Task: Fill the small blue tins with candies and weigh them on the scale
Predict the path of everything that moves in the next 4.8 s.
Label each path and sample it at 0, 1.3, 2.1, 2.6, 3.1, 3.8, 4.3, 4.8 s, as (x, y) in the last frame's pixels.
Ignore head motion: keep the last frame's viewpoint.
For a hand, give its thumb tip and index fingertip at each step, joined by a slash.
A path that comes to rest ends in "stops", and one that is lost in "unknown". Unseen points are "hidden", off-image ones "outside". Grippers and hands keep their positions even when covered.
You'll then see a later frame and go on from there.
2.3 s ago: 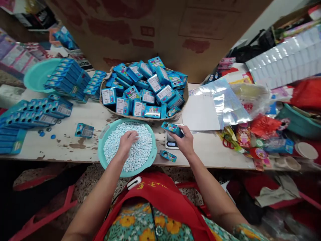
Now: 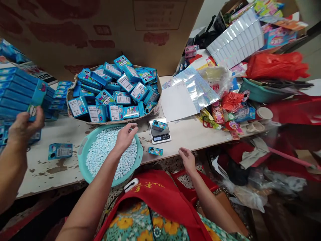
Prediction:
small blue candy tin: (155, 151) (163, 127) (162, 127) (121, 147) (122, 145) (120, 143) (157, 129) (155, 126)
small blue candy tin: (159, 125) (73, 139) stops
small blue candy tin: (97, 113) (97, 113) (97, 113) (97, 113) (97, 113) (97, 113) (95, 115) (111, 123)
left hand: (137, 128)/(138, 126) (74, 140)/(64, 141) (119, 140)/(117, 144) (83, 137)/(89, 144) (89, 130)/(98, 139) (85, 128)/(97, 137) (97, 117)/(87, 110) (115, 129)/(94, 110)
right hand: (179, 151)/(180, 149) (166, 130)/(171, 123) (159, 129)/(164, 123) (112, 154)/(113, 145) (115, 150)/(116, 142) (115, 147)/(116, 138) (153, 131)/(158, 125) (147, 135)/(155, 121)

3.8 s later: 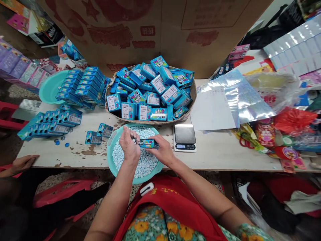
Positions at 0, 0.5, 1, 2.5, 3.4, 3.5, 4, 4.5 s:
small blue candy tin: (147, 143) (185, 136) (185, 133) stops
small blue candy tin: (129, 110) (127, 111) (142, 122) (143, 152) (141, 149) (139, 149) (141, 149) (142, 145)
left hand: (125, 126)/(132, 135) (131, 114)/(123, 106) (149, 131)/(134, 109) (118, 140)/(122, 143) (119, 135)/(122, 139) (119, 134)/(123, 139) (121, 134)/(124, 139) (117, 132)/(126, 133)
right hand: (145, 148)/(147, 140) (184, 139)/(189, 133) (180, 144)/(191, 130) (136, 160)/(138, 150) (134, 156)/(136, 147) (134, 155)/(136, 146) (136, 154)/(137, 146) (139, 152)/(140, 143)

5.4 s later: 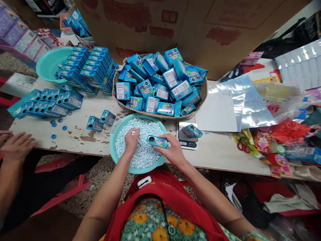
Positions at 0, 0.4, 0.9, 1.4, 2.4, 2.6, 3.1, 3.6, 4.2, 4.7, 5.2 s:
small blue candy tin: (192, 131) (192, 131) (192, 131) (192, 131) (192, 131) (193, 130) (164, 137) (171, 132) (193, 132) (195, 131) (195, 131)
small blue candy tin: (157, 141) (149, 142) (150, 140) (146, 139) (179, 154) stops
left hand: (140, 129)/(139, 132) (133, 124)/(132, 128) (134, 121)/(135, 125) (134, 118)/(136, 127) (149, 133)/(149, 131) (150, 132)/(150, 129) (144, 122)/(153, 124) (148, 126)/(151, 128) (146, 130)/(144, 128) (158, 126)/(156, 125) (191, 126)/(189, 123)
right hand: (155, 146)/(158, 139) (144, 146)/(145, 138) (146, 144)/(147, 136) (144, 144)/(146, 135) (184, 158)/(188, 150) (195, 139)/(204, 134) (162, 140)/(160, 132) (173, 140)/(176, 131) (196, 138)/(204, 132) (207, 153)/(208, 151) (211, 165)/(211, 164)

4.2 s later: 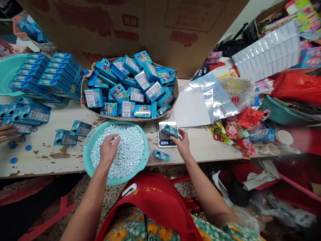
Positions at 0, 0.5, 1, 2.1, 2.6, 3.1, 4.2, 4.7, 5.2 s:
small blue candy tin: (170, 131) (171, 130) (171, 130) (140, 141) (170, 130) (170, 130) (172, 128) (65, 152) (72, 145)
small blue candy tin: (161, 155) (161, 155) (161, 155) (161, 155) (161, 155) (161, 155) (161, 153) (173, 131) (172, 129)
left hand: (119, 137)/(119, 135) (131, 131)/(131, 130) (163, 127)/(162, 124) (122, 130)/(125, 132) (125, 133)/(124, 131) (132, 133)/(131, 132) (173, 132)/(173, 126) (72, 149)/(60, 151) (85, 147)/(78, 143)
right hand: (172, 137)/(179, 130) (185, 149)/(186, 148) (190, 161)/(190, 159) (138, 148)/(142, 141) (165, 135)/(170, 128) (179, 139)/(184, 133) (163, 157)/(166, 150) (173, 133)/(178, 127) (190, 142)/(189, 138)

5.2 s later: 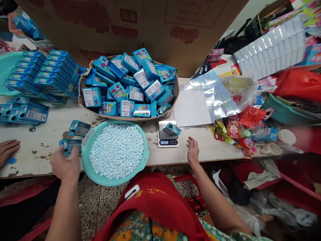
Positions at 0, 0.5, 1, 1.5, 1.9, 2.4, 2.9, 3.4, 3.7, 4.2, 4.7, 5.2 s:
small blue candy tin: (172, 129) (173, 131) (159, 134) (128, 146) (145, 139) (146, 141) (172, 135) (173, 129) (173, 129) (173, 129) (176, 130) (157, 140)
small blue candy tin: (154, 90) (154, 90) (154, 90) (154, 90) (154, 90) (154, 90) (154, 90) (155, 90) (150, 90) (162, 163) (168, 156) (166, 153)
left hand: (83, 147)/(76, 143) (123, 142)/(122, 138) (106, 136)/(109, 142) (98, 130)/(106, 139) (101, 128)/(105, 137) (128, 119)/(135, 131) (130, 127)/(127, 126) (160, 97)/(159, 80) (157, 91)/(154, 78) (157, 169)/(159, 153) (172, 132)/(178, 124) (154, 142)/(152, 132)
right hand: (191, 142)/(190, 138) (174, 136)/(180, 128) (156, 140)/(159, 132) (126, 153)/(126, 144) (143, 145)/(146, 136) (146, 146)/(148, 138) (169, 137)/(173, 132) (184, 138)/(190, 133) (194, 144)/(196, 141) (166, 170)/(168, 155) (167, 159)/(170, 153) (158, 146)/(159, 138)

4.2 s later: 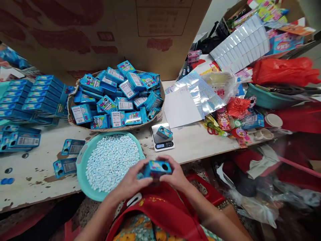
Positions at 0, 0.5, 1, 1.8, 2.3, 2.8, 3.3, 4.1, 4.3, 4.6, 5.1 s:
small blue candy tin: (65, 167) (65, 167) (65, 167) (65, 167) (65, 167) (66, 164) (41, 154) (33, 158) stops
small blue candy tin: (165, 133) (167, 132) (147, 146) (113, 157) (32, 170) (26, 173) stops
small blue candy tin: (159, 168) (166, 160) (164, 157) (164, 157) (164, 157) (160, 156) (161, 159) (163, 162) (167, 154) (151, 152) (130, 156)
left hand: (149, 176)/(150, 159) (164, 135)/(168, 127) (143, 149)/(141, 139) (104, 166)/(103, 152) (36, 171)/(16, 175) (68, 165)/(54, 162) (46, 153)/(37, 150) (84, 152)/(83, 147) (109, 149)/(106, 146) (119, 155)/(116, 154) (91, 158)/(94, 158)
right hand: (159, 174)/(161, 159) (162, 163)/(165, 156) (149, 152)/(150, 143) (114, 166)/(117, 153) (159, 148)/(160, 145) (150, 158)/(147, 148) (149, 162)/(149, 156) (151, 165)/(155, 158) (155, 158)/(158, 151) (138, 156)/(142, 148) (112, 172)/(115, 161)

